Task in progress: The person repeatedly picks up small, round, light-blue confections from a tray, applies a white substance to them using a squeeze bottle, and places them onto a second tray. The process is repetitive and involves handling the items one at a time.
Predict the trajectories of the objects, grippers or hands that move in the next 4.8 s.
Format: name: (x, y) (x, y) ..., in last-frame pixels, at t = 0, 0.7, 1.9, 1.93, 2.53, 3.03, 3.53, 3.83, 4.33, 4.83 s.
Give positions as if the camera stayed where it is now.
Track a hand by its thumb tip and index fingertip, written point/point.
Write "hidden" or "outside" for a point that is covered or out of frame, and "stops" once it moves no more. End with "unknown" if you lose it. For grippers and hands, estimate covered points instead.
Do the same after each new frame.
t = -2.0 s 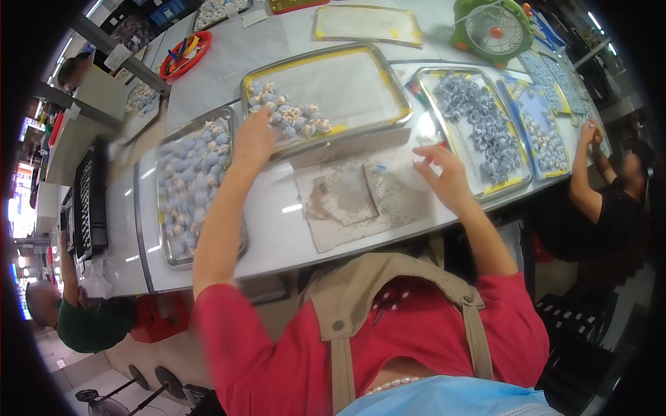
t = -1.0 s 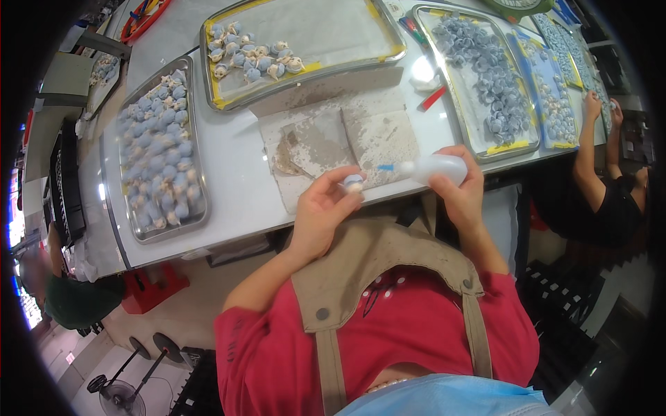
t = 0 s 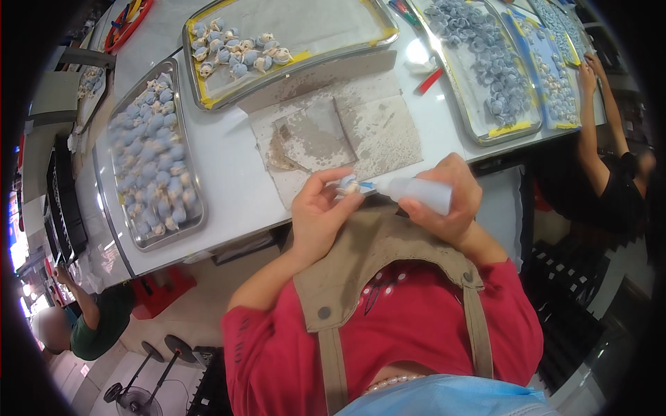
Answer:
white squeeze bottle with blue tip: (418, 193) (419, 186) (383, 118) stops
small blue and cream figurine head: (349, 186) (350, 184) (352, 183) (351, 183) (357, 160) (355, 170) (359, 176) (371, 186) (373, 197) (374, 194)
small light-blue cap piece: hidden hidden hidden hidden (391, 149) (360, 168) (363, 176) (374, 187) (375, 198) (376, 194)
left hand: (358, 196)/(349, 169) (354, 192)/(351, 170) (354, 194)/(351, 169) (354, 193)/(351, 168) (367, 182)/(355, 146) (362, 183)/(357, 152) (363, 191)/(360, 163) (370, 196)/(371, 167) (370, 209)/(373, 185) (370, 203)/(374, 181)
right hand: (400, 198)/(425, 177) (403, 189)/(425, 174) (460, 47)/(462, 42) (462, 48)/(464, 43) (413, 149)/(400, 134) (375, 182)/(376, 165) (380, 186)/(381, 175) (381, 191)/(374, 156) (377, 208)/(361, 176) (376, 208)/(364, 174)

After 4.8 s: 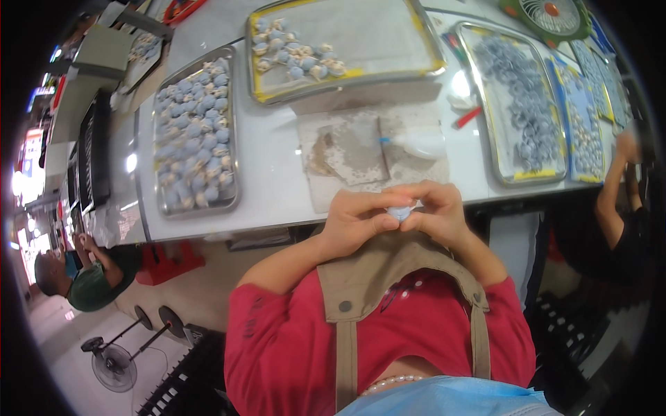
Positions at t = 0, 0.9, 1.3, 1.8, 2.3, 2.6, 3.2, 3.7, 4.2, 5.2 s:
white squeeze bottle with blue tip: (419, 145) (419, 145) (419, 150) (460, 189) (445, 208) (441, 205) (447, 200) (441, 162) (418, 135) (418, 135)
small blue and cream figurine head: (400, 212) (366, 180) (351, 167) hidden hidden hidden hidden hidden hidden hidden
small blue and cream figurine head: hidden hidden (351, 167) (382, 186) (379, 194) (378, 194) (379, 191) (366, 184) (367, 184) (383, 182)
left hand: (395, 220)/(402, 201) (291, 66)/(287, 54) (356, 172)/(352, 147) (386, 194)/(385, 170) (383, 205)/(381, 179) (383, 205)/(381, 181) (382, 202)/(381, 177) (364, 191)/(364, 170) (369, 195)/(364, 168) (376, 182)/(385, 165)
right hand: (399, 225)/(394, 192) (432, 146)/(440, 127) (421, 160)/(433, 137) (450, 196)/(466, 177) (428, 211)/(452, 198) (424, 209)/(449, 197) (433, 202)/(454, 193) (440, 159)/(448, 153) (456, 128)/(459, 123) (390, 194)/(401, 175)

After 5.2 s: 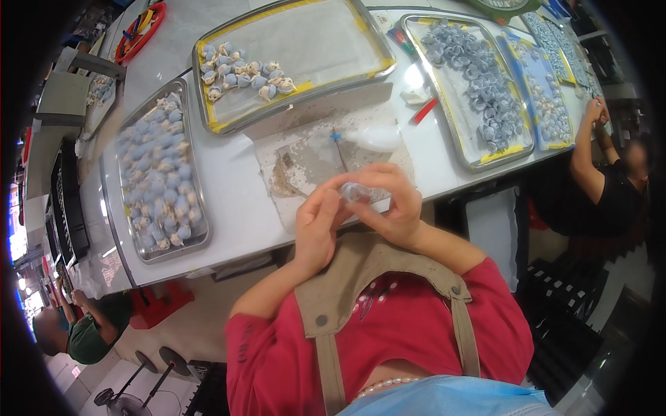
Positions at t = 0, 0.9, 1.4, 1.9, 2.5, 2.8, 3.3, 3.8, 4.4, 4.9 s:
white squeeze bottle with blue tip: (375, 137) (375, 137) (375, 137) (375, 137) (375, 137) (375, 137) (382, 146) (419, 194) (407, 202) (412, 197)
small blue and cream figurine head: (348, 193) (347, 196) (358, 211) (368, 218) hidden hidden hidden hidden hidden hidden
small blue and cream figurine head: hidden hidden hidden hidden hidden hidden (320, 188) (343, 200) stops
small light-blue cap piece: (357, 191) (350, 195) (360, 212) (370, 217) hidden hidden hidden hidden hidden hidden
left hand: (340, 195)/(347, 175) (350, 209)/(349, 185) (357, 226)/(360, 199) (363, 230)/(367, 208) (179, 140)/(173, 129) (219, 92)/(221, 79) (327, 196)/(325, 174) (352, 212)/(344, 186) stops
right hand: (357, 204)/(364, 184) (367, 204)/(366, 194) (363, 224)/(349, 189) (368, 231)/(356, 201) (401, 141)/(398, 132) (400, 139)/(400, 124) (383, 159)/(392, 138) (404, 200)/(421, 182) (392, 209)/(413, 189) (396, 203)/(416, 185)

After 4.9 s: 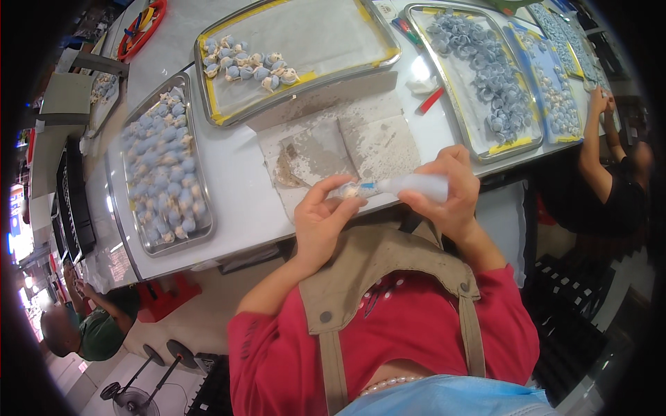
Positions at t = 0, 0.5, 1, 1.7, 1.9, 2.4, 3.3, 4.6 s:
white squeeze bottle with blue tip: (417, 187) (410, 153) (383, 132) stops
small blue and cream figurine head: (349, 190) (335, 187) (351, 195) (363, 193) (367, 190) (359, 171) (359, 183) (370, 209)
small light-blue cap piece: hidden hidden hidden hidden (484, 75) (370, 167) (362, 182) (372, 209)
left hand: (354, 202)/(348, 179) (335, 195)/(333, 174) (342, 201)/(350, 179) (361, 201)/(364, 180) (367, 198)/(367, 174) (370, 186)/(361, 154) (364, 193)/(362, 170) (366, 220)/(372, 200)
right hand: (402, 194)/(422, 176) (407, 152)/(416, 146) (462, 94)/(466, 90) (486, 80)/(486, 74) (482, 84)/(481, 74) (386, 172)/(377, 157) (380, 190)/(377, 181) (374, 222)/(362, 189)

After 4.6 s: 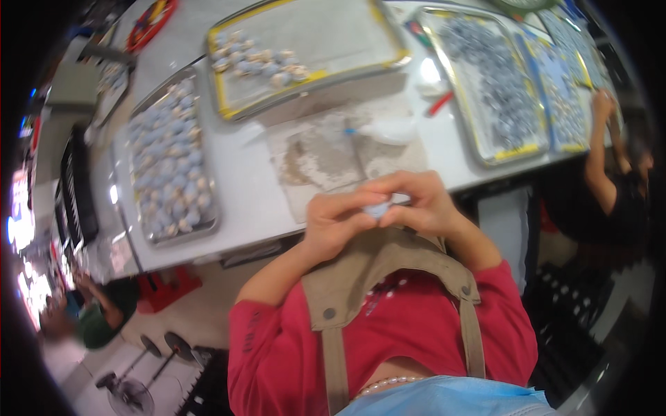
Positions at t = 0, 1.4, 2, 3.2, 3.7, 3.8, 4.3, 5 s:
white squeeze bottle with blue tip: (389, 132) (392, 133) (430, 180) (422, 190) (425, 149) (407, 144) (393, 131) (393, 131)
small blue and cream figurine head: hidden (256, 78) (353, 186) (355, 190) (349, 185) (346, 191) (358, 191) (361, 187)
left hand: (372, 220)/(378, 200) (272, 84)/(265, 72) (358, 197)/(353, 174) (356, 197)/(353, 176) (345, 193)/(346, 173) (344, 197)/(345, 174) (355, 199)/(356, 172) (361, 194)/(361, 171)
right hand: (379, 222)/(368, 189) (397, 143)/(405, 119) (418, 183)/(433, 165) (405, 196)/(427, 178) (413, 153)/(425, 144) (404, 142)/(414, 136) (494, 107)/(496, 99) (488, 110)/(489, 98)

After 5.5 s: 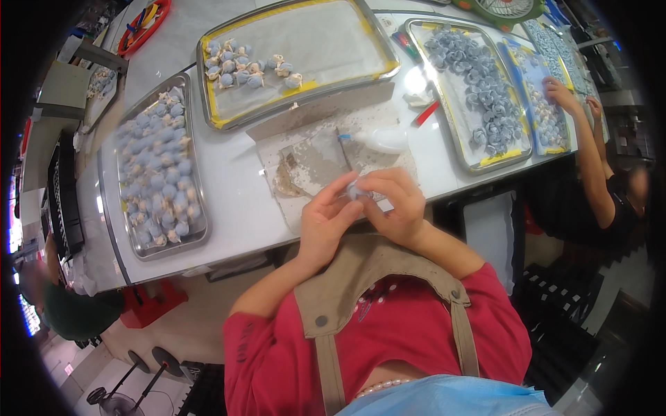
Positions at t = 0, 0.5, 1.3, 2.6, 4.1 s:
white squeeze bottle with blue tip: (382, 140) (382, 140) (382, 140) (382, 140) (420, 172)
small blue and cream figurine head: (354, 192) (355, 191) (367, 206) (256, 167) hidden
small light-blue cap piece: (360, 189) (358, 189) (370, 205) (259, 165) hidden
left hand: (356, 204)/(353, 174) (358, 203)/(354, 172) (361, 215)/(366, 187) (261, 177)/(250, 158) (346, 199)/(341, 175)
right hand: (366, 195)/(364, 185) (372, 198)/(373, 191) (372, 210)/(360, 177) (364, 185)/(359, 155) (420, 172)/(424, 160)

